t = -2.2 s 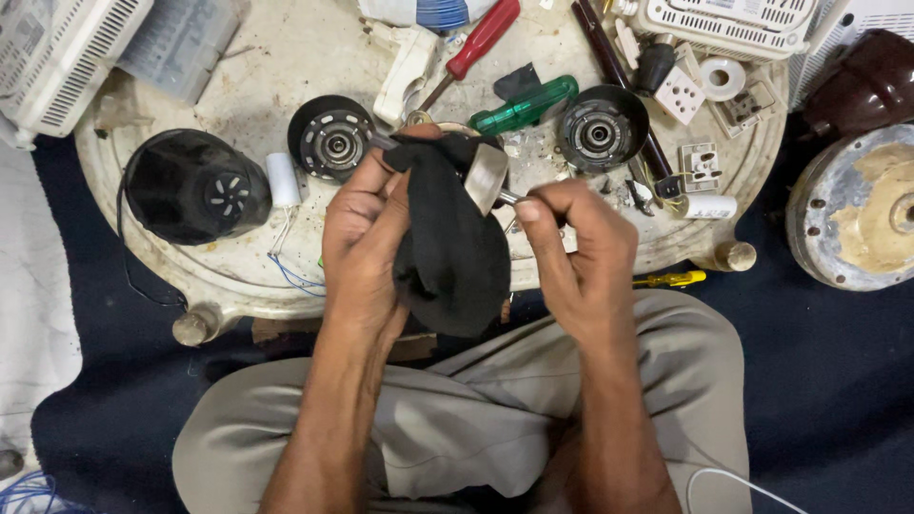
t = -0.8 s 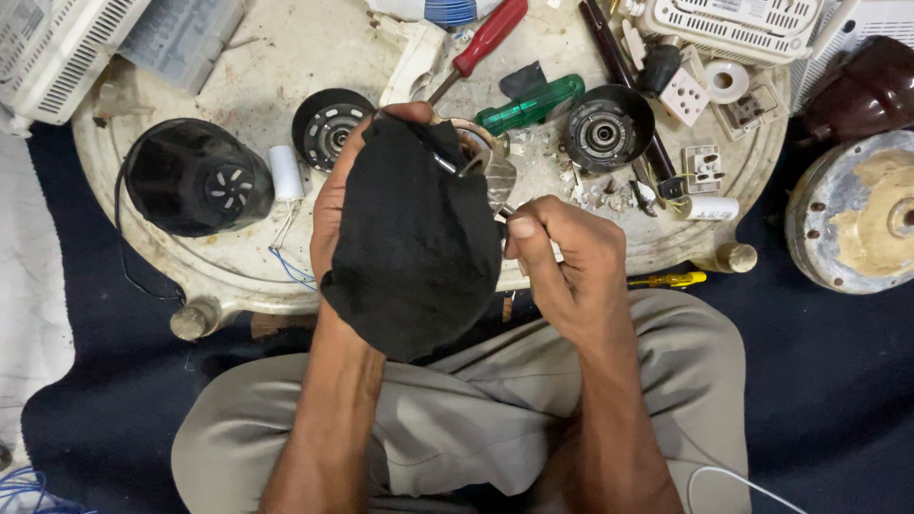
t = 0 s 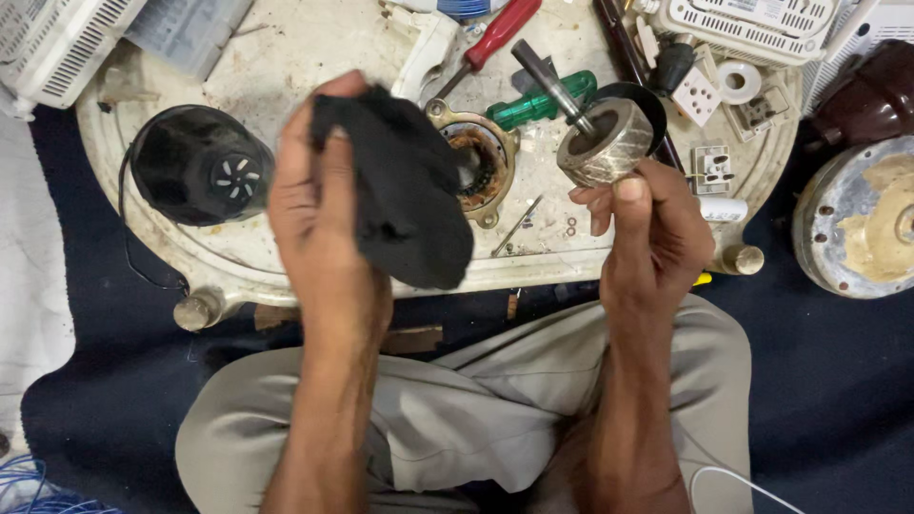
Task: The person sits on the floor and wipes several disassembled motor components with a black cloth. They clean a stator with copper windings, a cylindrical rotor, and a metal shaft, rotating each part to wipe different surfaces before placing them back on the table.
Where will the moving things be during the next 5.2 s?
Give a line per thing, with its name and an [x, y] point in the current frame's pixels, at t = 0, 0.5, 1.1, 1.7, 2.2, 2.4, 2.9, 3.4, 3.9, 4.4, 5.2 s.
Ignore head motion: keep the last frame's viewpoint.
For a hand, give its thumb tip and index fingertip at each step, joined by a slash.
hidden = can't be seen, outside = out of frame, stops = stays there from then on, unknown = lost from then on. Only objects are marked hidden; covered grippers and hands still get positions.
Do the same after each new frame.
black cloth: [403, 186] [468, 254] [471, 276] [490, 272] [473, 241] [442, 225] [476, 253] [486, 263] [501, 275] [500, 275] [498, 265]
metal rotor with shaft: [604, 143] [539, 171] [551, 186] [539, 188] [558, 185] [617, 148] [660, 150] [671, 143] [655, 125] [644, 127] [631, 123]
left hand: [347, 138]/[356, 94] [461, 162]/[477, 130] [479, 199]/[481, 157] [496, 195]/[493, 163] [455, 160]/[457, 129] [408, 141]/[417, 115] [473, 179]/[472, 165] [484, 191]/[475, 179] [499, 203]/[489, 190] [500, 202]/[489, 191] [493, 194]/[480, 183]
right hand: [627, 183]/[606, 174] [565, 203]/[534, 198] [581, 210]/[543, 198] [616, 207]/[537, 184] [578, 193]/[561, 167] [638, 156]/[632, 124] [666, 141]/[663, 143] [663, 136]/[691, 119] [645, 120]/[670, 104] [623, 126]/[652, 116] [624, 145]/[704, 126]

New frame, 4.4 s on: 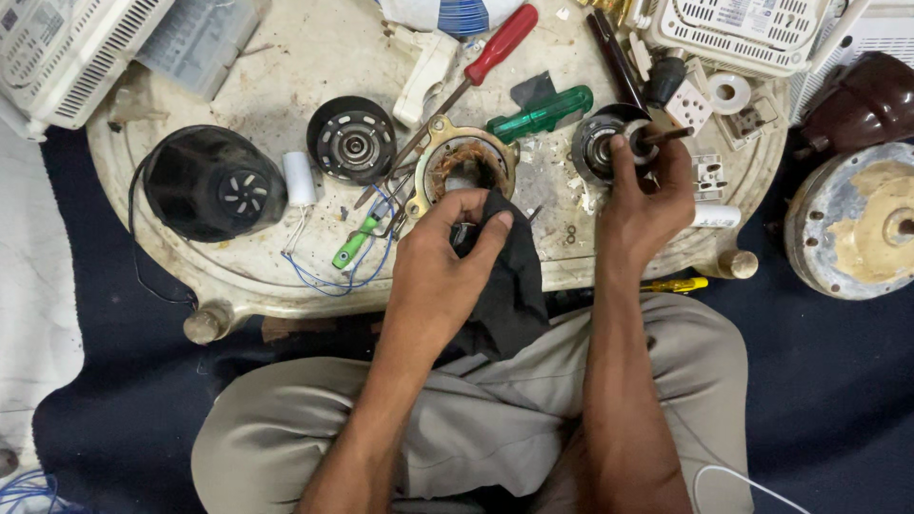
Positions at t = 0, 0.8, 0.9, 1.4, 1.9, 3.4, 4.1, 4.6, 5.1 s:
black cloth: [507, 286] [505, 277] [495, 278] [472, 251] [398, 198] [428, 187] [429, 175] [461, 187] [529, 235]
stator with copper windings: [466, 168] [466, 168] [466, 168] [466, 168] [466, 168] [486, 155] [499, 157] [533, 138] [524, 124]
left hand: [505, 215]/[494, 204] [498, 208]/[485, 197] [485, 202]/[473, 192] [430, 164]/[409, 138] [355, 169]/[338, 139] [410, 164]/[417, 129] [403, 172]/[412, 134] [450, 214]/[464, 177] [516, 260]/[531, 218]
right hand: [620, 138]/[647, 128] [623, 158]/[700, 138] [592, 151]/[614, 135] [481, 227]/[473, 181] [496, 195]/[524, 139] [542, 169]/[553, 148] [565, 158]/[564, 142] [595, 153]/[587, 141] [593, 155]/[588, 142]

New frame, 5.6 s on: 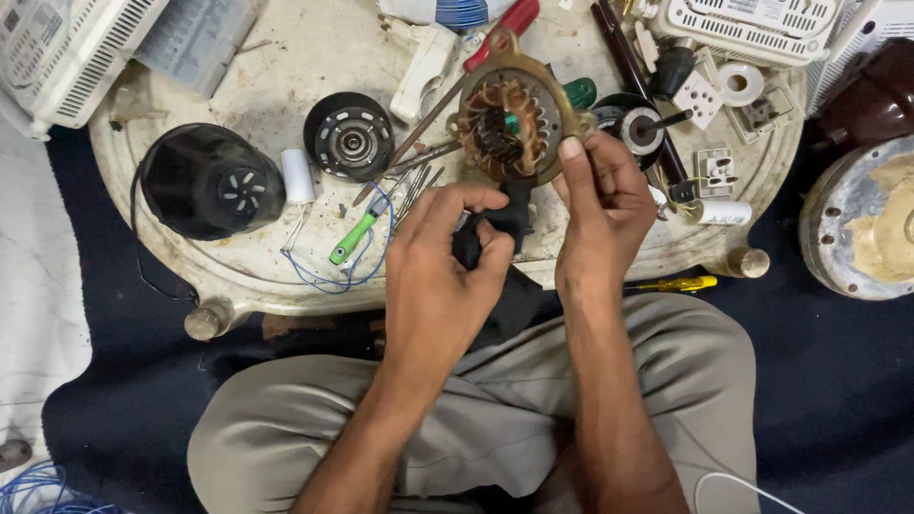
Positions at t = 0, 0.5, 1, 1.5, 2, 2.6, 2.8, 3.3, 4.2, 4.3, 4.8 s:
black cloth: [503, 278] [481, 244] [466, 258] [494, 254] [484, 303] [458, 285] [447, 277] [447, 265] [475, 293] [446, 277] [328, 269]
stator with copper windings: [510, 121] [469, 156] [478, 164] [485, 151] [565, 164] [478, 144] [465, 138] [509, 103] [554, 47] stops
left hand: [491, 238]/[490, 202] [483, 199]/[482, 146] [477, 188]/[474, 161] [491, 199]/[498, 168] [505, 223]/[492, 187] [456, 202]/[459, 198] [442, 200]/[446, 199] [430, 171]/[442, 185] [447, 204]/[434, 201] [408, 197]/[387, 180] [370, 166]/[364, 158]
right hand: [573, 149]/[578, 135] [500, 184]/[509, 156] [514, 186]/[536, 135] [610, 143]/[499, 139] [641, 161]/[623, 104] [556, 150]/[518, 145] [532, 163]/[508, 166] [557, 158]/[546, 153] [476, 162]/[467, 132] [456, 188]/[442, 141] [433, 183]/[428, 139]

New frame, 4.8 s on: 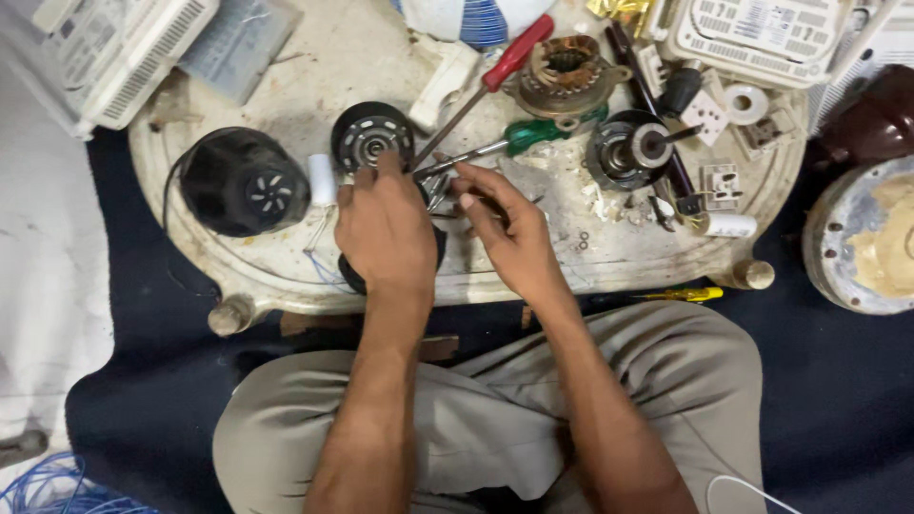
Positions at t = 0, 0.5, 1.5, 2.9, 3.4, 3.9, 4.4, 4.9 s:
black cloth: [354, 271] [465, 268] [547, 232] [568, 251] [561, 262] [563, 279] [538, 294] [536, 284]
black motor end cap with bearing: [373, 138] [478, 151] [528, 150] [574, 201] [574, 194] [565, 193] [552, 188] [586, 199]
left hand: [397, 176]/[392, 170] [471, 182]/[467, 178] [537, 208]/[527, 173] [563, 276]/[582, 239] [569, 277]/[574, 242] [580, 282]/[592, 245] [571, 244]/[578, 218] [548, 233]/[565, 203]
right hand: [457, 192]/[452, 152] [526, 161]/[507, 125] [584, 175]/[548, 158] [622, 163]/[563, 143] [637, 130]/[549, 144] [615, 148]/[549, 144] [604, 150]/[541, 135] [649, 137]/[559, 136]

